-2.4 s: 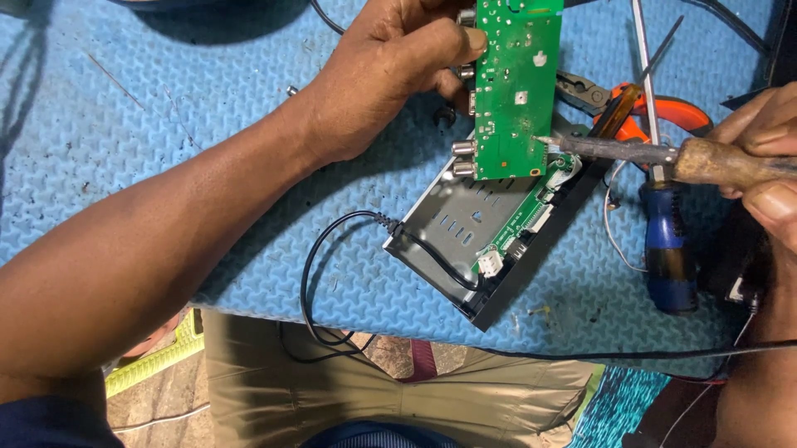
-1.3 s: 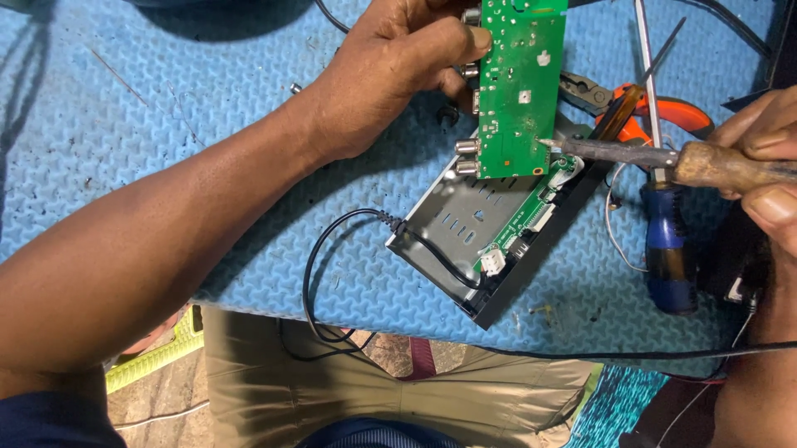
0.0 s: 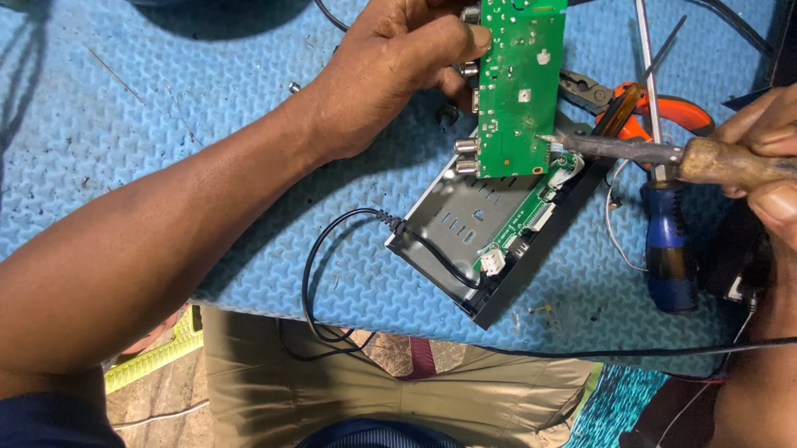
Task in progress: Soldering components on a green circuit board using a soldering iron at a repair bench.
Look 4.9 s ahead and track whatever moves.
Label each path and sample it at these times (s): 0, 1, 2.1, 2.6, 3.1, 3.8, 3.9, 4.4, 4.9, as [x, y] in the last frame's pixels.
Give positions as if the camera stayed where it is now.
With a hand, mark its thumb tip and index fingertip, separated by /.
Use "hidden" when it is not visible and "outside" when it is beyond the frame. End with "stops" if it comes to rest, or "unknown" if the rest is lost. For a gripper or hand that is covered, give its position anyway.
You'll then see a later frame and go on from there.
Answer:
green circuit board: [521, 71] [520, 72] [520, 72] [520, 71] [523, 61] [560, 58] [565, 75] [565, 219] [624, 273]
wooden-handled soldering iron: [702, 162] [699, 169] [701, 174] [701, 172] outside [795, 34] [788, 34] [781, 39] [774, 42]
left hand: [477, 45]/[509, 20] [479, 44]/[507, 27] [480, 44]/[500, 36] [479, 44]/[502, 27] [475, 42]/outside [522, 89]/[541, 20] [527, 110]/[540, 49] [519, 210]/[560, 206] [586, 305]/[598, 311]
right hand: [729, 177]/[736, 202] [761, 203]/[758, 155] [763, 189]/[756, 156] [760, 207]/[754, 155] outside/[795, 133] [749, 89]/outside [746, 88]/outside [744, 75]/[780, 54] [708, 89]/[778, 52]

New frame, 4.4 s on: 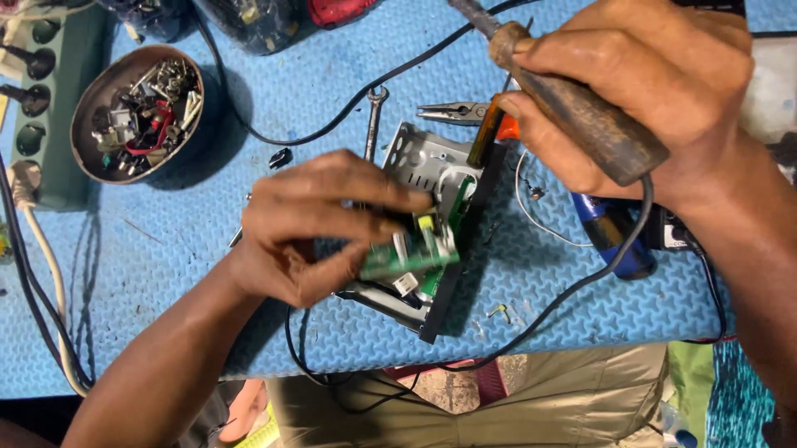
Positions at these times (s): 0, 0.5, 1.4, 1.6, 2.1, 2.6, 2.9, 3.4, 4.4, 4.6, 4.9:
green circuit board: [408, 243] [447, 274] [434, 261] [436, 252] [426, 244] [429, 138] [392, 91] [388, 101] [379, 106] stops
wooden-handled soldering iron: [517, 52] [512, 57] [528, 39] [521, 25] outside outside outside outside [522, 132] [520, 136] [526, 141]
left hand: [372, 247]/[394, 236] [411, 310]/[438, 310] [408, 315]/[433, 304] [420, 302]/[431, 297] [371, 284]/[426, 252] [394, 166]/[408, 111] [353, 59]/[378, 28] [347, 72]/[374, 41] [336, 97]/[367, 51] [334, 98]/[364, 58] [336, 98]/[364, 60]
right hand: [505, 86]/[528, 60] [491, 104]/[516, 63] [505, 87]/[537, 53] [496, 94]/[522, 44] [488, 119]/[515, 50] [510, 67]/[531, 12] [537, 63]/[566, 4] [558, 131]/outside [552, 168]/[543, 124] [549, 169]/[552, 122] [558, 162]/[554, 121]

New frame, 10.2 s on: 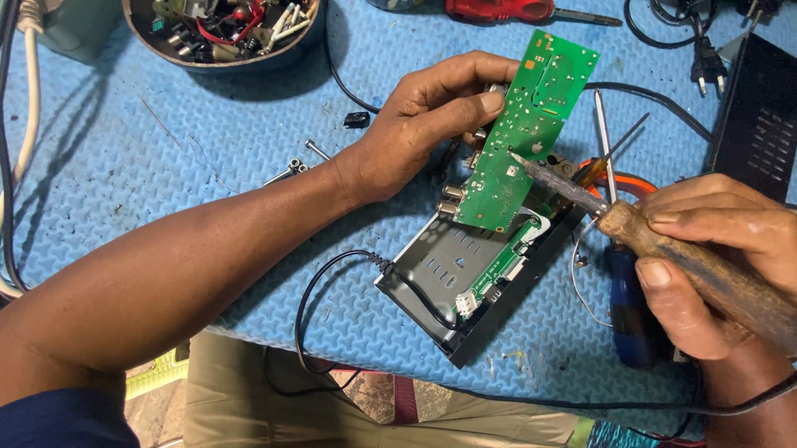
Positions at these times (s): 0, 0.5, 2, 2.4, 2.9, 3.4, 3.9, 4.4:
wooden-handled soldering iron: [625, 224] [625, 224] [649, 209] stops
right hand: [653, 258]/[665, 224] [651, 258]/[664, 224] [675, 241]/[703, 214] [672, 242]/[695, 213] [672, 240]/[695, 211] [672, 242]/[694, 215] [674, 245]/[699, 217] [676, 247]/[699, 219]

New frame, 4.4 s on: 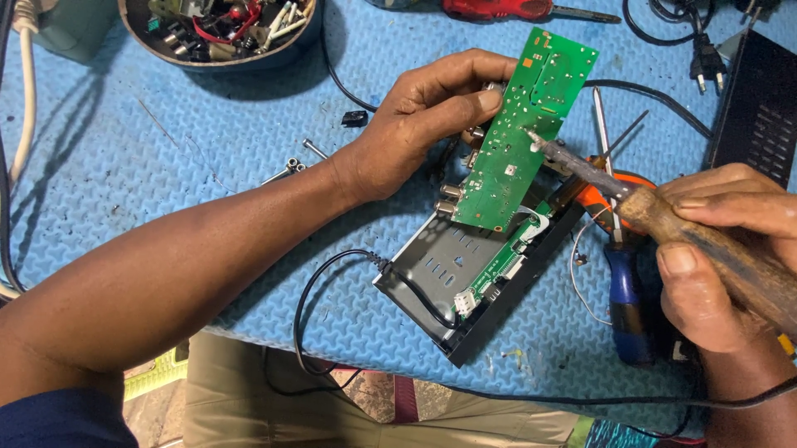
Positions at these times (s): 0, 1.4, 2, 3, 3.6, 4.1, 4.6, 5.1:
wooden-handled soldering iron: [648, 212] [646, 210] [645, 212] [621, 220] [611, 224] [613, 225] [667, 215] [664, 200]
right hand: [675, 245]/[698, 217] [672, 243]/[697, 216] [669, 247]/[698, 218] [631, 260]/[661, 226] [617, 259]/[642, 230] [615, 263]/[646, 239] [658, 266]/[710, 238] [652, 237]/[691, 250]

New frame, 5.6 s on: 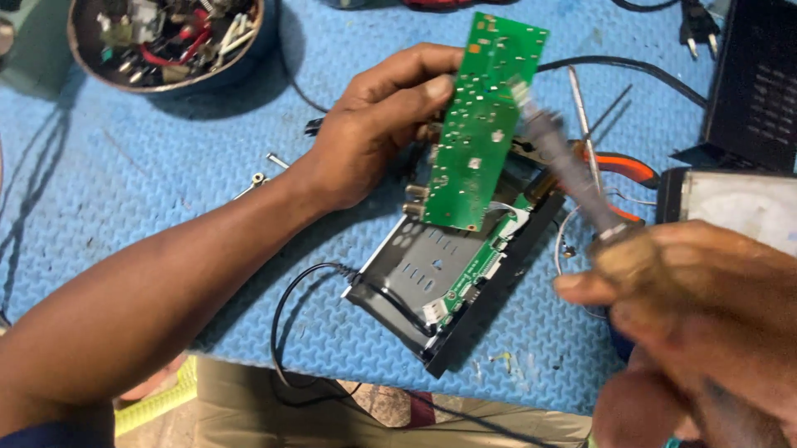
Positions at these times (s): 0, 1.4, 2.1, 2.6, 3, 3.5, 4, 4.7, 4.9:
wooden-handled soldering iron: [631, 263] [684, 182] [618, 190] [605, 199] [597, 201] stops
right hand: [597, 402]/[620, 291] [651, 227]/[665, 204] [639, 236]/[654, 188] [630, 241]/[639, 198] [620, 238]/[631, 197] [617, 238]/[628, 197] [617, 234]/[628, 196] [619, 239]/[628, 201] [616, 240]/[627, 202]

